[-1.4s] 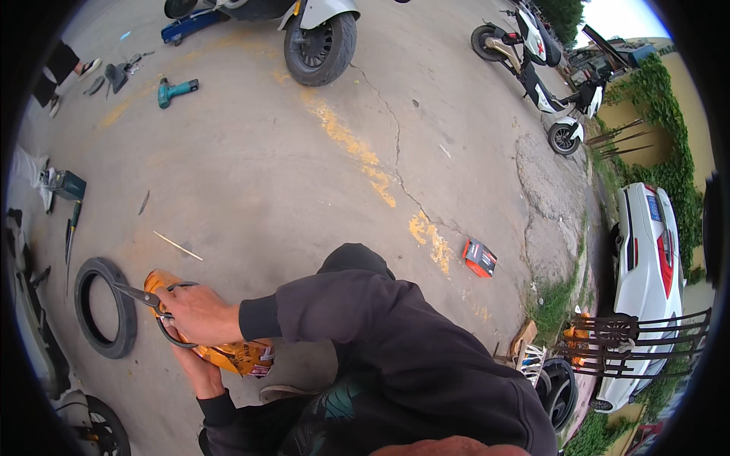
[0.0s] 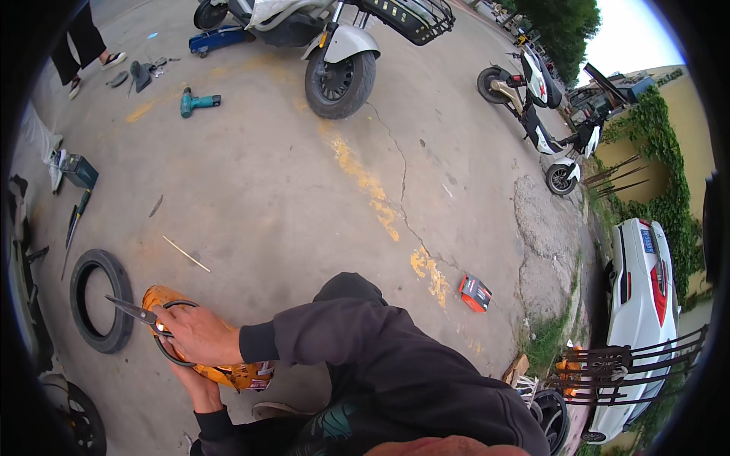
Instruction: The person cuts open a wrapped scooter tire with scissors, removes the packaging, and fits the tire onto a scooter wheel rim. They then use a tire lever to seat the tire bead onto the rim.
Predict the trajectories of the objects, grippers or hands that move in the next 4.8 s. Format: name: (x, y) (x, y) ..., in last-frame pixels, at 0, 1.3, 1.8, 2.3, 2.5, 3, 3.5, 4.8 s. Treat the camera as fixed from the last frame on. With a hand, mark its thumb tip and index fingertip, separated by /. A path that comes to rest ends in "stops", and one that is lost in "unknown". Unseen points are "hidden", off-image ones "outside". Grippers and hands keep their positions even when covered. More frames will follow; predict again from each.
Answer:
left hand: (161, 339)/(172, 320) (163, 337)/(173, 319) (164, 338)/(174, 318) (169, 334)/(182, 319) (169, 334)/(182, 318) (168, 337)/(179, 320) (166, 334)/(177, 317) (173, 330)/(185, 314)
right hand: (174, 339)/(159, 307) (176, 339)/(160, 303) (178, 337)/(162, 302) (179, 334)/(161, 300) (178, 333)/(161, 299) (178, 336)/(161, 301) (177, 332)/(162, 296) (181, 330)/(164, 293)

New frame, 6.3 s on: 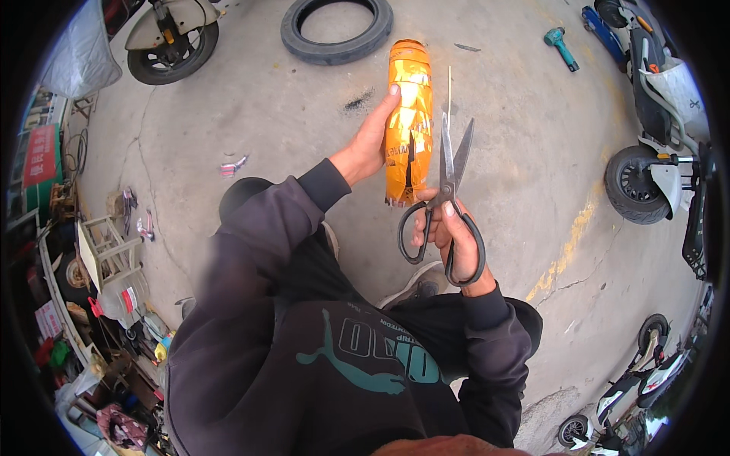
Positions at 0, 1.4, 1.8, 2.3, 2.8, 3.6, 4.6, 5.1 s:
large black-handled scissors: (447, 194) (445, 156) (460, 162) (429, 204) (445, 190) (449, 190) (452, 172) (440, 193)
new scooter tire: (408, 123) (424, 116) (431, 133) (419, 148) (417, 150) (425, 148) (420, 144) (414, 154)
orange foil tire wrapping: (408, 120) (426, 101) (433, 117) (420, 139) (418, 139) (427, 139) (421, 125) (421, 147)
left hand: (395, 86)/(426, 102) (416, 111)/(430, 124) (431, 168)/(441, 155) (393, 99)/(438, 122) (403, 102)/(442, 127) (408, 101)/(445, 124) (426, 127)/(446, 153) (403, 96)/(443, 118)
right hand: (448, 201)/(422, 194) (466, 139)/(416, 150) (481, 147)/(430, 158) (445, 190)/(401, 209) (468, 165)/(418, 188) (464, 176)/(417, 188) (469, 158)/(432, 184) (457, 179)/(414, 205)

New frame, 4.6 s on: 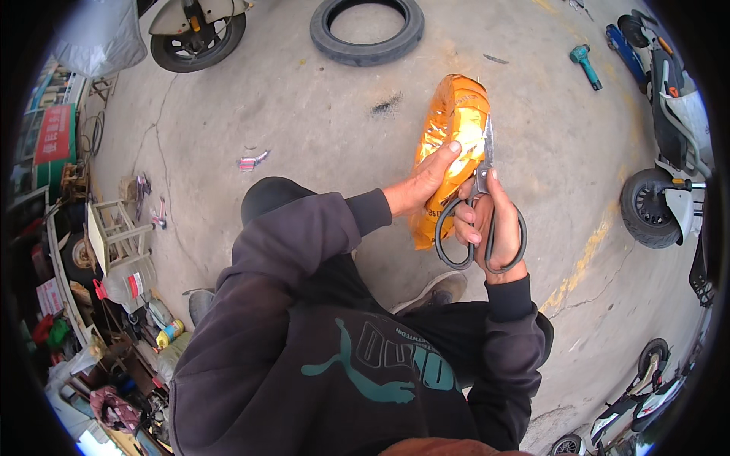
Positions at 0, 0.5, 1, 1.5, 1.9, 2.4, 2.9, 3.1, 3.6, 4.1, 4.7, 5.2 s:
large black-handled scissors: (482, 185) (470, 205) (480, 192) (471, 187) (467, 207) (477, 189) (478, 187) (473, 217) (473, 194) (490, 193) (480, 217) (492, 192)
new scooter tire: (452, 154) (444, 163) (444, 149) (447, 157) (446, 161) (451, 162) (452, 169) (450, 179) (455, 157) (461, 169) (456, 181) (458, 168)
orange foil tire wrapping: (454, 135) (451, 156) (449, 136) (449, 137) (452, 150) (456, 144) (457, 144) (457, 160) (459, 143) (469, 148) (463, 169) (466, 148)
left hand: (460, 137)/(476, 165) (437, 104)/(474, 129) (454, 111)/(481, 138) (448, 135)/(475, 164) (445, 108)/(475, 130) (456, 118)/(480, 150) (458, 145)/(473, 168) (451, 148)/(477, 170) (453, 111)/(481, 136) (472, 141)/(484, 161) (464, 132)/(487, 154) (472, 150)/(480, 168)
right hand: (500, 172)/(463, 194) (488, 191)/(444, 215) (500, 178)/(458, 201) (493, 173)/(452, 200) (490, 192)/(441, 214) (497, 172)/(457, 197) (496, 170)/(458, 192) (491, 198)/(449, 219) (492, 180)/(447, 203) (512, 174)/(465, 187) (499, 197)/(451, 217) (511, 176)/(465, 192)

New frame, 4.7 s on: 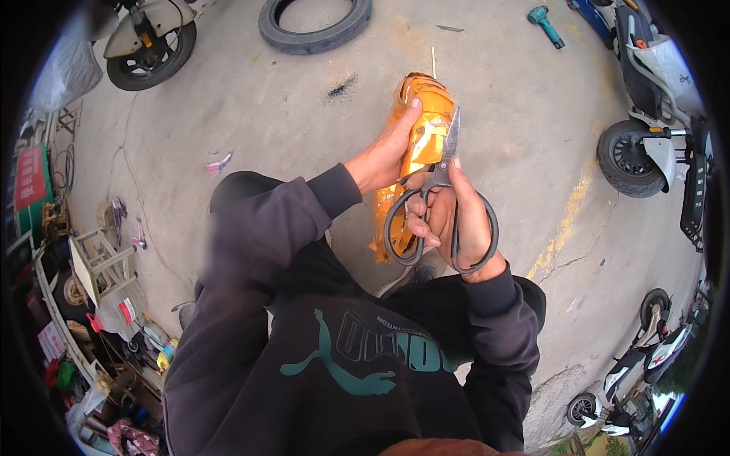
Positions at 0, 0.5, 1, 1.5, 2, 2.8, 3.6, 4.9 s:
large black-handled scissors: (443, 179) (454, 151) (456, 155) (436, 180) (447, 159) (428, 196) (446, 175) (459, 150)
orange foil tire wrapping: (421, 135) (419, 112) (413, 130) (411, 131) (416, 126) (408, 145) (416, 129) (413, 128)
left hand: (415, 96)/(445, 116) (425, 112)/(438, 130) (425, 152)/(436, 144) (398, 94)/(434, 112) (411, 108)/(439, 140) (385, 111)/(433, 137) (398, 103)/(434, 121) (392, 101)/(402, 98)
right hand: (459, 155)/(411, 184) (470, 132)/(423, 156) (469, 135)/(430, 160) (455, 158)/(407, 190) (466, 138)/(417, 164) (440, 177)/(393, 212) (473, 163)/(404, 184) (434, 127)/(433, 133)

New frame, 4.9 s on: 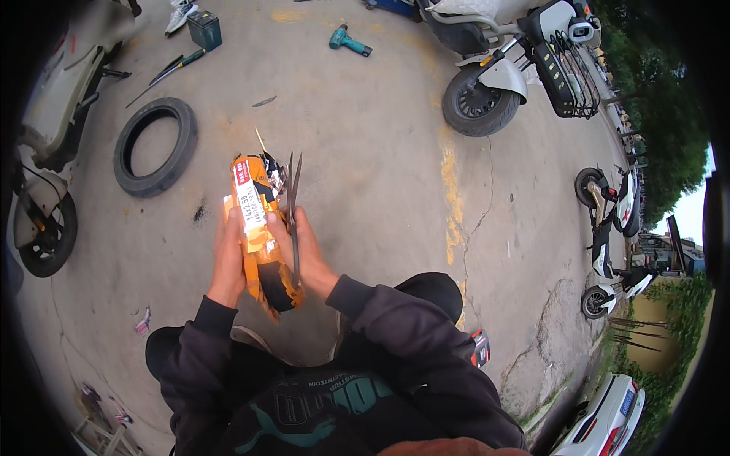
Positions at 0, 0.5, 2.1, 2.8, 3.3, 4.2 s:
large black-handled scissors: (293, 222) (312, 207) (197, 280) stops
new scooter tire: (263, 234) (238, 230) (230, 239) (237, 238) (242, 223) (240, 223)
orange foil tire wrapping: (258, 222) (241, 206) (224, 226) (256, 220) (262, 220) (255, 240)
left hand: (231, 210)/(241, 200) (234, 221)/(210, 187) (197, 223)/(212, 211) (229, 221)/(205, 183) (239, 183)/(235, 148) (233, 186)/(225, 153)
right hand: (268, 214)/(276, 216) (303, 199)/(305, 210) (242, 206)/(222, 210) (216, 241)/(213, 238) (274, 237)/(269, 228) (266, 211)/(264, 205)

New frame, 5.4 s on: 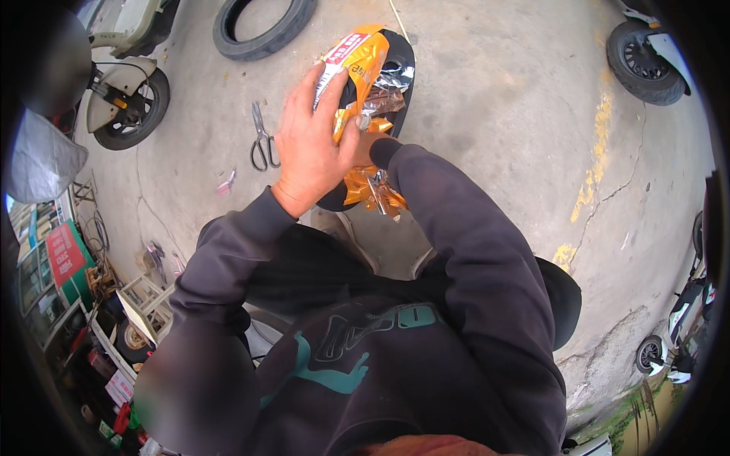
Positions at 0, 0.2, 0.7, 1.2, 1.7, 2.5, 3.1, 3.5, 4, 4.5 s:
new scooter tire: (359, 117) (379, 110) (373, 103) (333, 102) (344, 100) (415, 129) (390, 138) (387, 141) (386, 122) (403, 126)
orange foil tire wrapping: (360, 97) (389, 78) (376, 56) (326, 58) (338, 54) (419, 104) (388, 95) (424, 122) (420, 135) (420, 143)
crumpled wad of orange foil: (371, 188) (366, 196) (396, 173) (557, 209) hidden hidden hidden hidden hidden (586, 314)
left hand: (353, 119)/(347, 71) (380, 131)/(387, 80) (359, 84)/(355, 36) (317, 58)/(305, 26) (332, 56)/(303, 29) (391, 84)/(396, 89) (417, 43)/(419, 51) (362, 16)/(343, 5) (384, 59)/(393, 71) (367, 188)/(386, 98)
right hand: (341, 162)/(358, 143) (339, 163)/(353, 143) (387, 153)/(386, 140) (554, 223)/(554, 223) (580, 220)/(585, 212) (433, 72)/(430, 70) (403, 118)/(394, 89) (449, 71)/(434, 75) (416, 132)/(413, 129) (406, 131)/(402, 131)

